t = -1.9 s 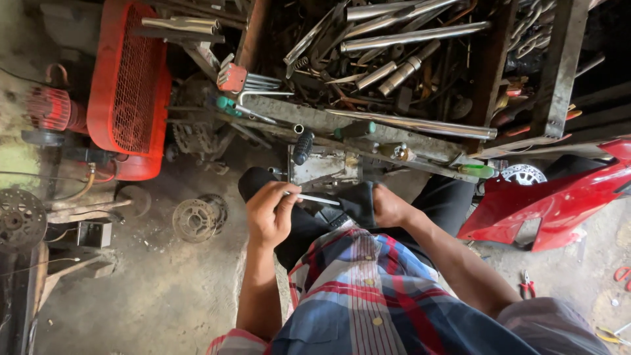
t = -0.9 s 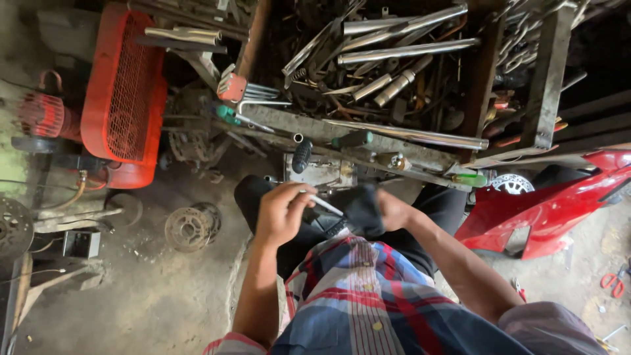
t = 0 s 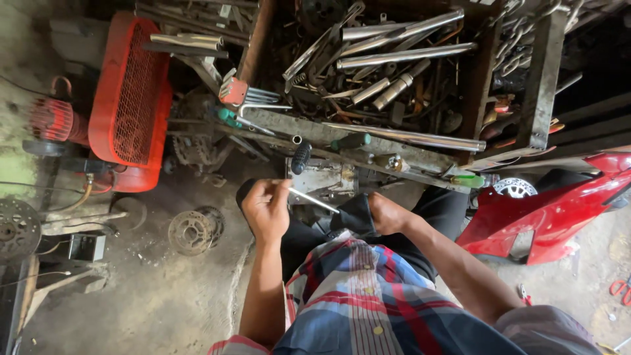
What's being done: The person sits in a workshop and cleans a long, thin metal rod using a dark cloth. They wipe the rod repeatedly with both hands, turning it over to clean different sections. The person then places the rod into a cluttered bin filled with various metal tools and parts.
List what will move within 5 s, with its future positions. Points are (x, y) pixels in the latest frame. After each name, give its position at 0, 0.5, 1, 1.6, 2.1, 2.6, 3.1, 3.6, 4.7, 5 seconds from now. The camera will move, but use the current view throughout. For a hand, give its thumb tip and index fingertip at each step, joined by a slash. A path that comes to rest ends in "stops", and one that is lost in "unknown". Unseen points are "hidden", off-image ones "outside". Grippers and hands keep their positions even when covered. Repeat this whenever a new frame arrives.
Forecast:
long thin metal rod: (315, 201) (315, 205) (325, 219) (333, 214) (334, 214) (334, 213) (326, 211) (328, 217) (337, 206) (325, 211)
dark cloth: (354, 215) (355, 222) (359, 216) (360, 221) (357, 224) (352, 221) (345, 224) (348, 226) (383, 197) (383, 205)
left hand: (287, 183)/(285, 185) (292, 186)/(295, 185) (348, 216)/(343, 213) (349, 209)/(343, 208) (325, 204)/(324, 202) (335, 211)/(335, 208) (332, 215)/(330, 213) (322, 212)/(325, 209) (309, 225)/(312, 231) (282, 223)/(287, 224)
right hand: (354, 225)/(347, 216) (354, 235)/(346, 224) (355, 230)/(354, 223) (346, 228)/(347, 220) (349, 230)/(351, 225) (343, 227)/(341, 214) (338, 230)/(335, 218) (343, 236)/(343, 228) (385, 191)/(380, 184) (390, 198)/(387, 188)

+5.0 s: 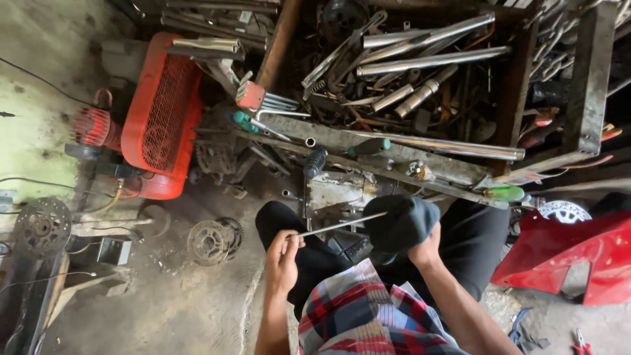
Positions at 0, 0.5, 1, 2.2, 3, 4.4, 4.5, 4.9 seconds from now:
long thin metal rod: (339, 226) (341, 233) (338, 240) (335, 232) hidden hidden hidden (303, 234)
dark cloth: (401, 223) (367, 226) (358, 250) (355, 244) (345, 240) (327, 238) (324, 239) (336, 244)
left hand: (294, 235)/(299, 237) (340, 240)/(336, 240) (342, 243)/(341, 237) (334, 232)/(333, 228) (330, 227)/(325, 229) (310, 228)/(308, 231) (305, 227)/(303, 232) (276, 223)/(275, 229)
right hand: (409, 215)/(406, 205) (362, 229)/(355, 209) (353, 249)/(348, 244) (349, 245)/(348, 239) (342, 243)/(338, 238) (325, 244)/(321, 233) (322, 243)/(319, 233) (334, 249)/(331, 239)

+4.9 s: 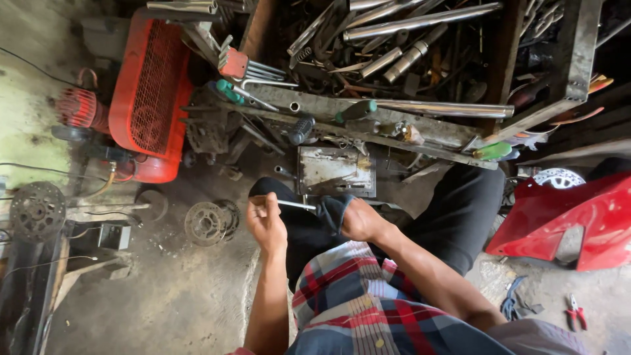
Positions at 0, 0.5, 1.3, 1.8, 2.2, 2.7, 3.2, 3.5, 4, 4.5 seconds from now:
long thin metal rod: (299, 205) (306, 202) (308, 201) (310, 198) (322, 198) (336, 198) (342, 195) (341, 196) (341, 206) (335, 206)
dark cloth: (332, 213) (328, 208) (349, 224) (355, 216) (351, 210) (362, 214) (366, 209) (364, 212) (359, 217) (355, 215)
left hand: (271, 195)/(271, 201) (296, 193)/(296, 201) (281, 190)/(284, 186) (276, 186)/(278, 186) (332, 197)/(327, 201) (321, 188)/(318, 195) (334, 187)/(326, 198) (330, 187)/(326, 185) (335, 195)/(327, 202) (345, 201)/(336, 203)
right hand: (330, 218)/(327, 208) (329, 216)/(327, 207) (349, 224)/(345, 229) (353, 221)/(348, 215) (349, 218)/(343, 214) (371, 219)/(357, 217) (364, 214)/(359, 215) (366, 216)/(358, 214) (353, 218)/(351, 219) (348, 216)/(339, 210)

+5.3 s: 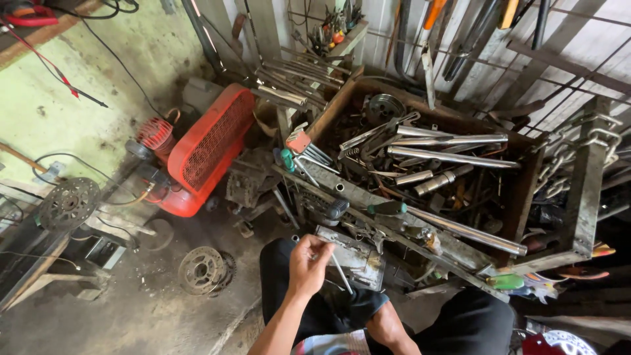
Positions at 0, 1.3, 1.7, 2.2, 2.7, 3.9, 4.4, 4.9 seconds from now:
long thin metal rod: (340, 273) (352, 277) (349, 275) (337, 268) (339, 264) hidden (380, 288) (351, 272)
dark cloth: (361, 307) (361, 293) (360, 294) (364, 299) (367, 300) (373, 287) (402, 293) (443, 285)
left hand: (333, 246)/(327, 249) (361, 264)/(353, 267) (352, 262)/(350, 259) (323, 246)/(319, 244) (325, 245)/(329, 237) (345, 273)/(341, 271) (351, 301)/(350, 300) (321, 274)/(318, 273)
right hand: (365, 312)/(354, 305) (357, 301)/(354, 289) (356, 295)/(353, 284) (364, 295)/(356, 294) (366, 302)/(359, 289) (375, 290)/(371, 282) (398, 288)/(400, 286) (440, 287)/(443, 275)

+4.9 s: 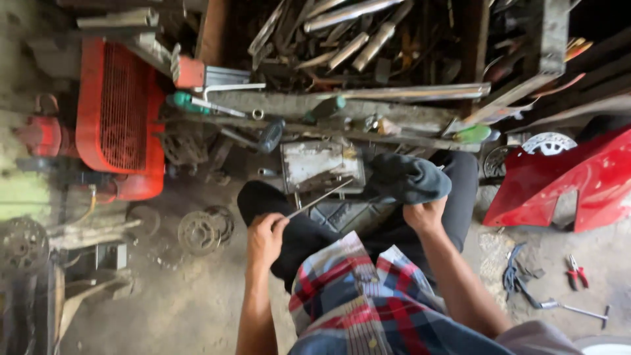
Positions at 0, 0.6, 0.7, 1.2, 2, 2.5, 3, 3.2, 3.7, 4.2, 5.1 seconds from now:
long thin metal rod: (315, 201) (314, 206) (315, 205) (321, 203) (325, 200) (325, 201) (311, 196) (304, 197) (291, 190) (294, 190) (298, 186)
dark cloth: (406, 179) (336, 211) (335, 211) (337, 211) (340, 209) (340, 210) (338, 209) (351, 213) (345, 217) (337, 211) (344, 210)
left hand: (287, 218)/(284, 217) (321, 207)/(318, 201) (319, 204)/(317, 198) (320, 206)/(320, 202) (323, 203)/(321, 198) (323, 203)/(324, 196) (294, 190)/(293, 189) (269, 188)/(269, 185) (285, 184)/(295, 185) (288, 187)/(297, 186) (293, 184)/(300, 184)
right hand: (404, 183)/(404, 169) (338, 218)/(328, 209) (336, 215)/(328, 208) (327, 208)/(325, 212) (337, 208)/(336, 206) (337, 208)/(329, 200) (339, 211)/(326, 198) (353, 212)/(344, 206) (346, 221)/(338, 215) (337, 215)/(333, 208) (342, 217)/(338, 214)

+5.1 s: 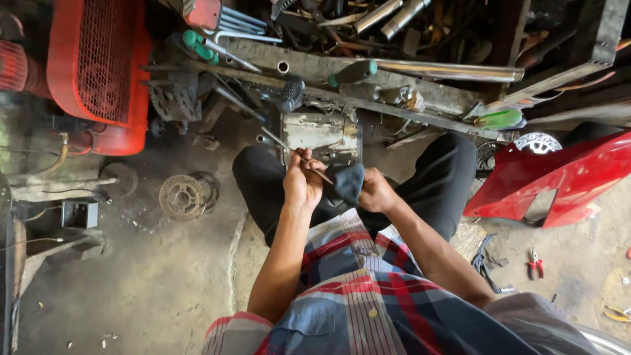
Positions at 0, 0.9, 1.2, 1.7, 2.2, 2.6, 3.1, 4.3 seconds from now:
long thin metal rod: (298, 156) (299, 172) (310, 176) (316, 168) (340, 162) (344, 169) (340, 164) (336, 165)
dark cloth: (346, 183) (344, 178) (350, 179) (347, 176) (370, 161) (363, 168) (355, 167) (349, 162)
left hand: (292, 154)/(300, 154) (304, 177)/(309, 178) (315, 178)/(320, 181) (320, 168)/(318, 173) (334, 166)/(326, 174) (340, 170)/(334, 178) (336, 168)/(331, 177) (330, 170)/(325, 184)
right hand: (343, 191)/(339, 187) (353, 167)/(336, 169) (352, 167)/(337, 168) (360, 161)/(348, 163) (371, 154)/(363, 157) (372, 155)/(363, 157) (363, 159)/(356, 155) (351, 162)/(346, 164)

